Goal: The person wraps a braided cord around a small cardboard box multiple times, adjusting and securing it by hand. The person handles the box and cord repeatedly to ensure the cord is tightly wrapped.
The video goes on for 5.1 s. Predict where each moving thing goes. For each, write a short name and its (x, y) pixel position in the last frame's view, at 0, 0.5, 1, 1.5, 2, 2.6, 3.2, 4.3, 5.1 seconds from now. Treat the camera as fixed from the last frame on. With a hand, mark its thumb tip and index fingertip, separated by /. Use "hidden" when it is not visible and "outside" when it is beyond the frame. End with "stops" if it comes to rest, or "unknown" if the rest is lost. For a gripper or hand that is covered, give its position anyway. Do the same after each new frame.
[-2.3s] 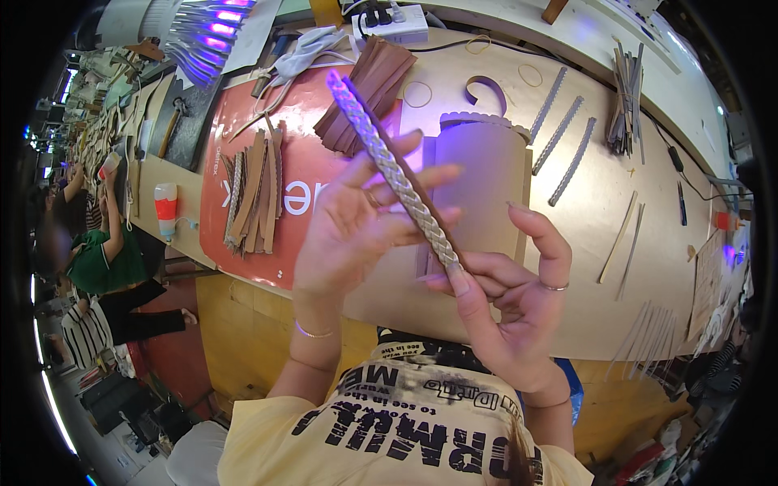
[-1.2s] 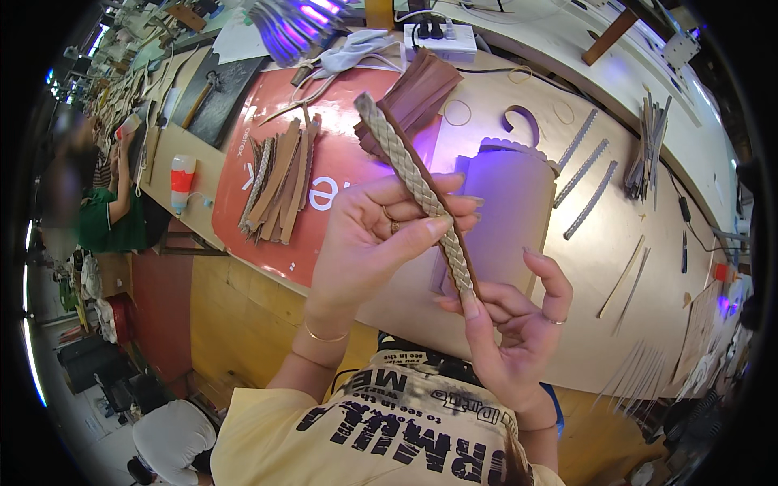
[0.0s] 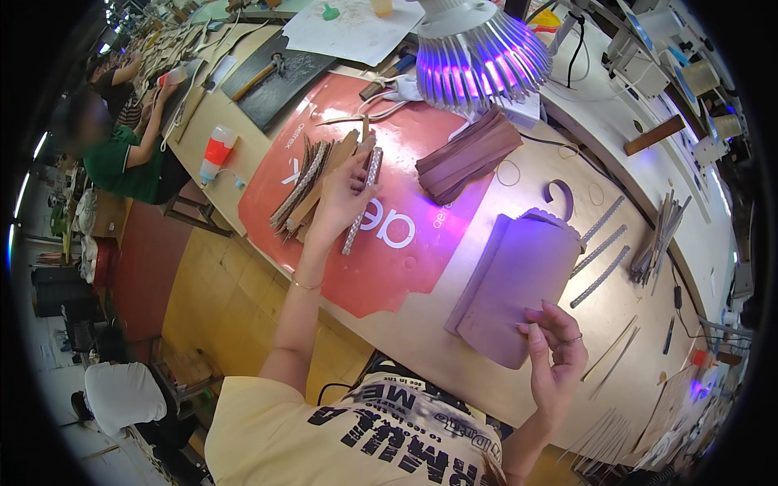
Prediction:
silver braided strap with brown leather backing: (363, 200) (371, 188) (477, 320) (531, 297) (523, 298) (543, 286) (359, 174) hidden (376, 184)
left hand: (375, 185)/(364, 157) (371, 204)/(359, 190) (459, 326)/(464, 309) (514, 330)/(524, 267) (516, 361)/(514, 279) (525, 326)/(526, 272) (356, 197)/(349, 192) (443, 171)/(436, 157) (451, 180)/(443, 160)
right hand: (533, 328)/(542, 306) (563, 321)/(572, 303) (511, 311)/(536, 274) (569, 309)/(590, 293) (541, 342)/(558, 296) (558, 318)/(573, 298) (552, 316)/(582, 287) (582, 297)/(596, 278) (510, 141)/(516, 122)

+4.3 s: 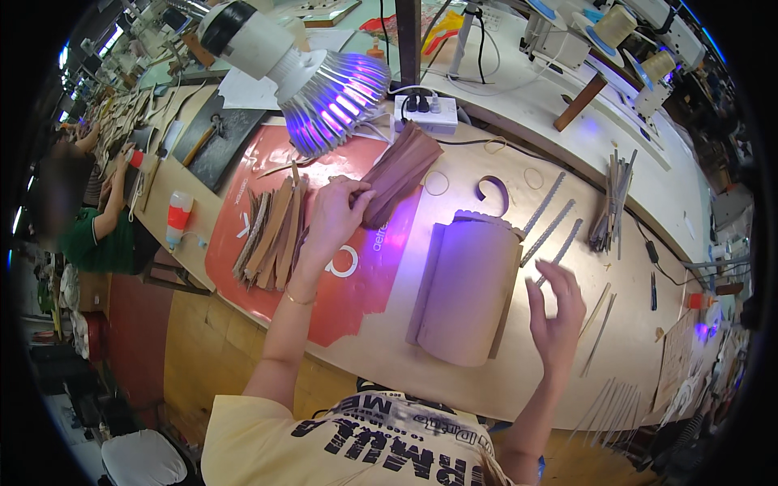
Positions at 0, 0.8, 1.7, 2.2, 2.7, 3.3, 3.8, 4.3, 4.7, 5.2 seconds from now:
brown leather strip: hidden hidden hidden (322, 214) (474, 299) (475, 287) stops
silver braided strip: (563, 249) (563, 249) (563, 249) (563, 249) (563, 249) (563, 249) (563, 249) (558, 257) (539, 251) (454, 202)
left hand: (374, 196)/(366, 185) (383, 203)/(373, 186) (381, 200)/(370, 178) (329, 228)/(328, 211) (455, 285)/(458, 277) (434, 262)/(441, 268) (421, 263)/(427, 269) (401, 254)/(390, 229) (503, 260)/(507, 249) (444, 191)/(459, 196)
right hand: (532, 282)/(541, 261) (437, 151)/(440, 131) (425, 157)/(430, 134) (386, 212)/(385, 176) (486, 316)/(483, 314) (525, 287)/(524, 294) (556, 256)/(576, 253) (556, 248)/(567, 241) (541, 259)/(541, 248) (510, 231)/(509, 224)

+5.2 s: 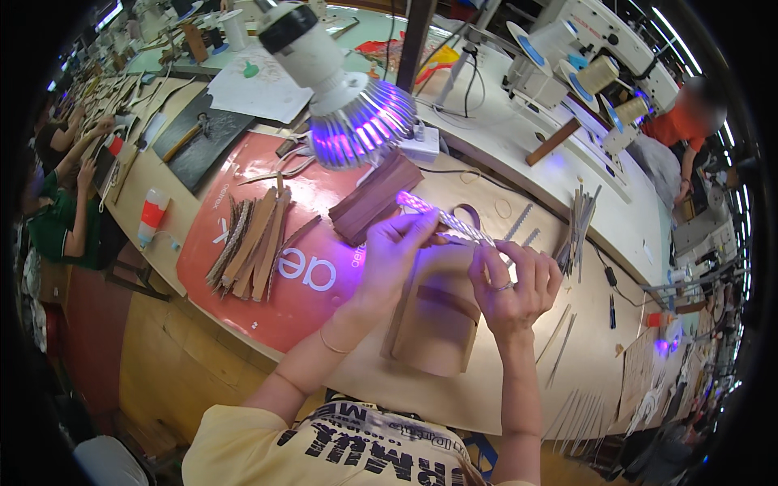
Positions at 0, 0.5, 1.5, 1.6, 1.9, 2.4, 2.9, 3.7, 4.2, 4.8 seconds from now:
silver braided strip: (456, 224) (385, 182) (481, 304) (475, 313) (448, 312) (421, 280) (413, 275) (411, 272) (410, 271) (418, 269)
left hand: (431, 214)/(443, 220) (333, 185)/(345, 183) (418, 305)/(414, 291) (421, 304)/(416, 289) (422, 296)/(425, 292) (419, 292)/(418, 269) (414, 293)/(414, 271) (416, 293)/(413, 271) (414, 298)/(409, 267) (416, 296)/(409, 260)
right hand: (487, 253)/(487, 247) (451, 246)/(454, 232) (555, 282)/(538, 272) (533, 289)/(521, 281) (475, 309)/(464, 308) (449, 295)/(449, 284) (438, 300)/(446, 280) (439, 298)/(451, 278) (440, 298)/(455, 275) (446, 291)/(459, 272)

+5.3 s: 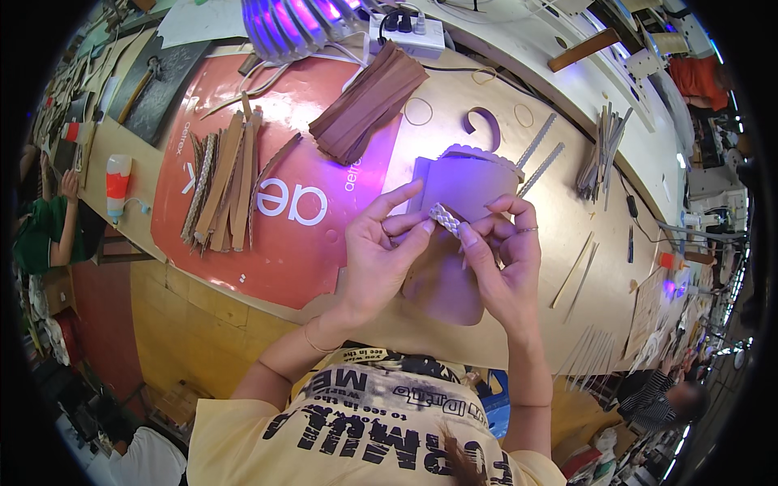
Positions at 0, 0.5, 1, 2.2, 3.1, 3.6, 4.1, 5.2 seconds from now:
brown leather strip: (464, 222) (461, 222) (461, 222) (458, 210) (456, 211) (456, 212) (454, 214) (589, 240)
left hand: (427, 224)/(416, 181) (426, 225)/(414, 182) (424, 227)/(414, 181) (424, 215)/(410, 166) (420, 214)/(412, 173) (418, 216)/(411, 176) (420, 211)/(408, 168) (634, 295)/(638, 272)
right hand: (465, 232)/(485, 207) (461, 229)/(484, 203) (462, 229)/(486, 197) (462, 224)/(485, 203) (462, 224)/(489, 204) (462, 221)/(489, 203) (458, 220)/(484, 204) (630, 302)/(645, 288)

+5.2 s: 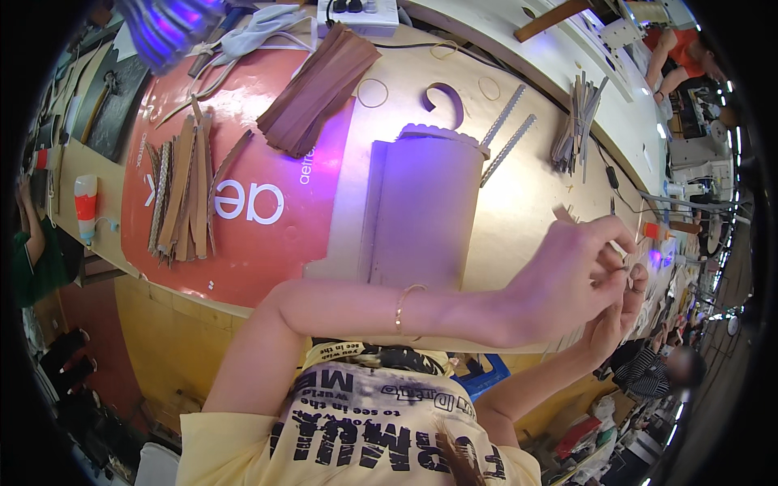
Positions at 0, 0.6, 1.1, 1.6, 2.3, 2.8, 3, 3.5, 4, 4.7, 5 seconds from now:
brown leather strip: (566, 217) (441, 200) (428, 207) (426, 208) (443, 199) (445, 202) (438, 202) (437, 201) (435, 202) (431, 211) (427, 211)
silver braided strip: hidden (444, 209) (431, 202) (431, 204) (445, 207) (447, 210) (440, 210) (439, 211) (436, 210) (431, 218) (427, 219)
left hand: (619, 278)/(623, 252) (390, 197)/(388, 175) (386, 193)/(379, 191) (388, 198)/(380, 198) (428, 251)/(421, 197) (412, 244)/(406, 194) (411, 242)/(402, 192) (398, 239)/(389, 186) (393, 236)/(381, 187) (402, 238)/(374, 180) (394, 238)/(369, 183)
right hand: (616, 281)/(631, 265) (465, 209)/(480, 191) (448, 201)/(475, 180) (449, 204)/(479, 178) (465, 212)/(486, 192) (475, 216)/(495, 202) (467, 217)/(486, 206) (467, 220)/(476, 208) (466, 220)/(476, 207) (466, 228)/(477, 217) (461, 229)/(475, 221)

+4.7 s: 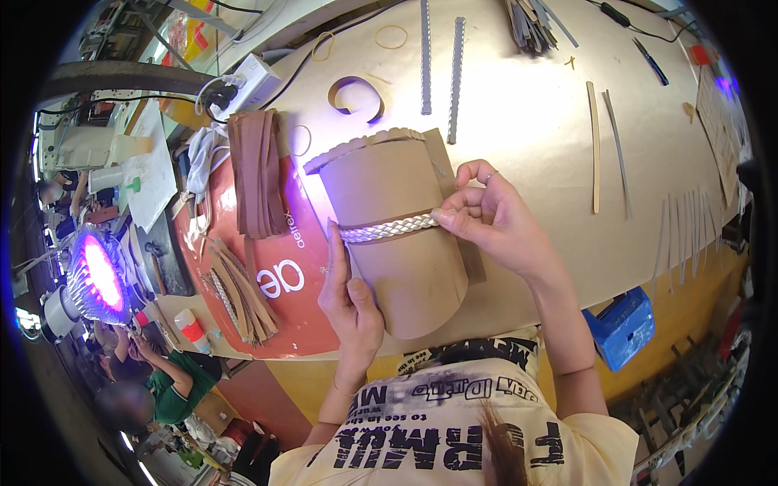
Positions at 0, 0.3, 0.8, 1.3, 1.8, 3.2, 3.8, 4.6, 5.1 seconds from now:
brown leather strip: (388, 220) (387, 221) (388, 220) (401, 239) (380, 240) (457, 108) (375, 226) (388, 232) hidden
silver braided strip: (393, 227) (392, 228) (393, 227) (402, 230) (379, 232) (454, 114) (361, 230) (387, 227) hidden
left hand: (357, 272)/(330, 223) (355, 273)/(330, 226) (355, 274)/(334, 229) (362, 282)/(340, 228) (378, 290)/(353, 227) (356, 238)/(334, 211) (326, 282)/(313, 203) (369, 273)/(305, 238) (412, 295)/(379, 229)
right hand: (439, 213)/(455, 186) (438, 214)/(460, 190) (434, 219)/(459, 201) (506, 214)/(527, 185) (384, 303)/(408, 210) (451, 126)/(486, 96) (421, 303)/(429, 194) (447, 237)/(434, 204) (392, 291)/(380, 232)

